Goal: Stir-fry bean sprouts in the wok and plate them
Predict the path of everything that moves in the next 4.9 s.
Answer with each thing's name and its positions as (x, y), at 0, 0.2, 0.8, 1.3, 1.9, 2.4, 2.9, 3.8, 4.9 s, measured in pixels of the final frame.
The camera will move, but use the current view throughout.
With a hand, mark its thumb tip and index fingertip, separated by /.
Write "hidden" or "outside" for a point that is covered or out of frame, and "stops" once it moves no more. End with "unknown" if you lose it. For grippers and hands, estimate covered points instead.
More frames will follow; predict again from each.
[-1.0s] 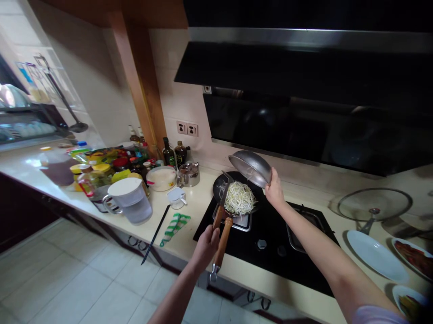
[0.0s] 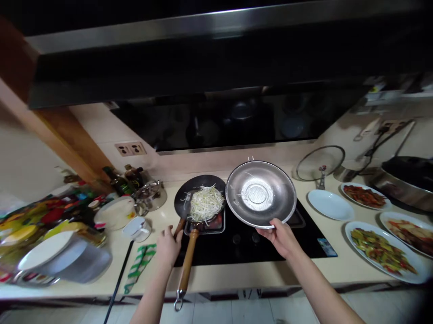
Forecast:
steel colander bowl: (260, 193) (273, 199) (320, 216) (330, 215) (298, 209) (281, 208) (239, 191) (235, 187) (321, 198)
left hand: (185, 227)/(182, 226) (228, 209)/(228, 204) (301, 197)/(301, 196) (302, 192)/(304, 190) (239, 190)/(238, 189) (255, 206)/(254, 208) (223, 202)/(222, 201) (228, 204)/(226, 202) (175, 270)/(174, 285)
right hand: (266, 220)/(267, 216) (280, 226)/(282, 222) (337, 244)/(333, 238) (345, 239)/(341, 238) (314, 231)/(312, 230) (298, 229)/(301, 220) (254, 210)/(257, 198) (245, 205)/(252, 193) unknown

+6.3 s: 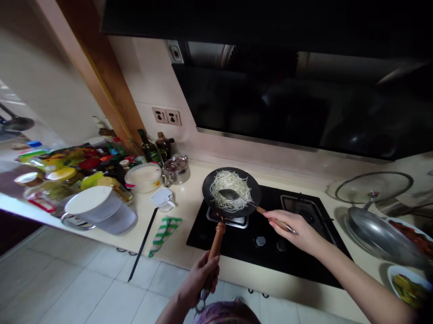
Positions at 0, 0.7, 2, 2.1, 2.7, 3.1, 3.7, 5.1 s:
metal spatula with wooden handle: (254, 206) (256, 198) (251, 218) (252, 216) (256, 213) (271, 188) (266, 190) (249, 208)
left hand: (221, 255)/(219, 259) (221, 255)/(219, 257) (220, 254)/(219, 256) (220, 254)/(219, 256) (219, 255)/(219, 255) (217, 262)/(213, 256) (215, 258)/(210, 253) (217, 261)/(214, 256)
right hand: (275, 227)/(264, 221) (274, 221)/(268, 212) (268, 238)/(261, 228) (268, 237)/(260, 228) (270, 234)/(264, 225) (284, 203)/(279, 196) (285, 195)/(279, 192) (263, 226)/(255, 220)

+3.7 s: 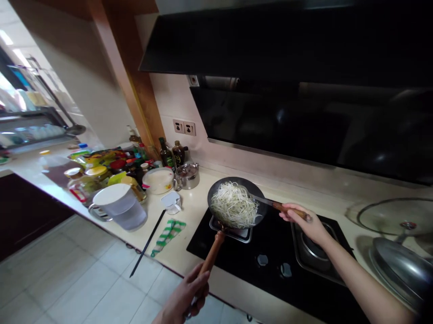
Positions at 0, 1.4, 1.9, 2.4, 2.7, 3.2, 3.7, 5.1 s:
metal spatula with wooden handle: (271, 203) (250, 220) (252, 218) (249, 228) (259, 221) (253, 232) (250, 213) (253, 227)
right hand: (288, 211)/(283, 207) (262, 240)/(254, 233) (265, 250)/(254, 243) (264, 254)/(251, 248) (274, 248)/(263, 241) (268, 252)/(256, 248) (261, 239)/(252, 237) (272, 264)/(259, 260)

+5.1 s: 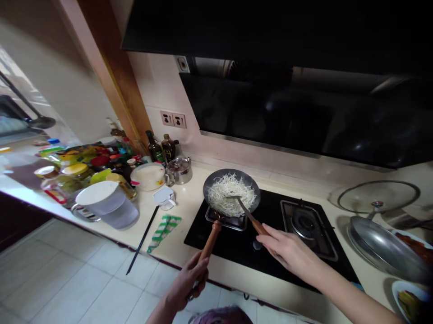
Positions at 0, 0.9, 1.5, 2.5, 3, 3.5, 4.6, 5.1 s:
metal spatula with wooden handle: (249, 215) (265, 200) (267, 201) (258, 178) (261, 196) (257, 219) (249, 215) (252, 229)
right hand: (268, 246)/(256, 243) (273, 217)/(267, 212) (278, 219)/(271, 215) (268, 177)/(268, 177) (281, 208)/(274, 206) (284, 243)/(271, 241) (272, 246)/(261, 241) (269, 248)/(256, 246)

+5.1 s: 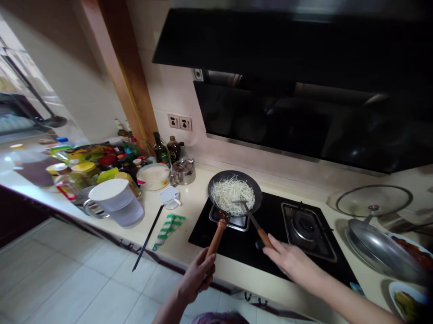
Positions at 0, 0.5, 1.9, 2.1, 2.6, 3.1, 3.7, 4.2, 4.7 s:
metal spatula with wooden handle: (256, 225) (248, 206) (266, 192) (258, 194) (258, 185) (259, 197) (256, 203) (261, 205) (248, 209)
right hand: (272, 243)/(260, 241) (267, 233)/(257, 232) (271, 193)/(269, 194) (266, 195)/(263, 197) (269, 177)/(268, 181) (274, 207)/(270, 203) (265, 209)/(262, 207) (276, 217)/(272, 213) (261, 227)/(255, 221)

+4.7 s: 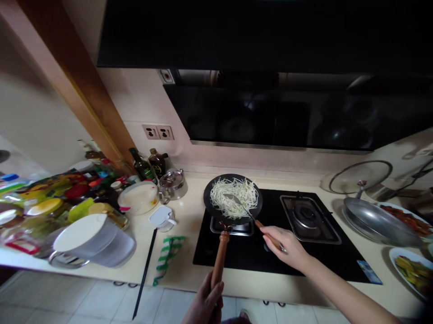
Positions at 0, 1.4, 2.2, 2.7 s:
metal spatula with wooden handle: (252, 218) (259, 207) (241, 207) (246, 216)
right hand: (270, 235)/(262, 230) (265, 221)/(261, 216) (251, 228)/(244, 224) (265, 237)/(257, 237)

